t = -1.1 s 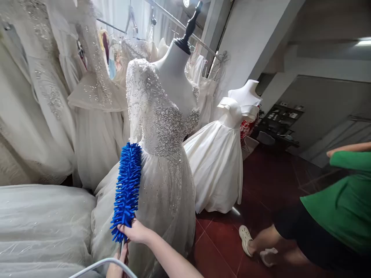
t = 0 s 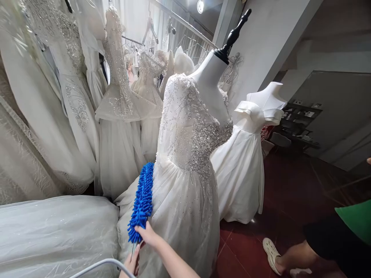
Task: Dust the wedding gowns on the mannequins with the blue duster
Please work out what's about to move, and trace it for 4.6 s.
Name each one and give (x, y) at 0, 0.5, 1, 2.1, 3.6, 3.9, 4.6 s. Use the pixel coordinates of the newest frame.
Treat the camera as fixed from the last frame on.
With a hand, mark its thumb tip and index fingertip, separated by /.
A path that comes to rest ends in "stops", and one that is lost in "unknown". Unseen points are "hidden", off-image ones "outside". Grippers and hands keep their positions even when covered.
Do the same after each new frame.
blue microfiber duster: (142, 206) (145, 183) (133, 202) (151, 178) (130, 195) (147, 186) (147, 173)
right hand: (133, 226)/(137, 221) (135, 209)/(137, 202) (127, 222)/(128, 217) (141, 200)/(145, 195) unknown

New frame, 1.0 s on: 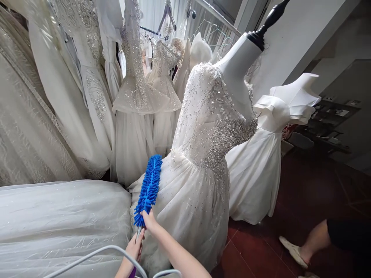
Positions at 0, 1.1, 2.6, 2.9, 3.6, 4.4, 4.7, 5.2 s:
blue microfiber duster: (148, 194) (165, 172) (145, 187) (161, 180) (162, 168) (163, 163) (155, 186) (161, 171)
left hand: (145, 230)/(144, 240) (154, 210)/(155, 218) (142, 229)/(145, 226) (156, 210)/(159, 218) (150, 211)/(152, 209) unknown
right hand: (143, 213)/(143, 208) (156, 193)/(159, 189) unknown

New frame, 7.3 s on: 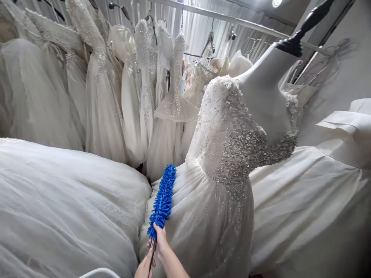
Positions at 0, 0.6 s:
blue microfiber duster: (162, 205) (148, 214)
left hand: (155, 251)/(157, 258) (122, 265)/outside
right hand: (153, 219)/(155, 221) (137, 231)/(137, 236)

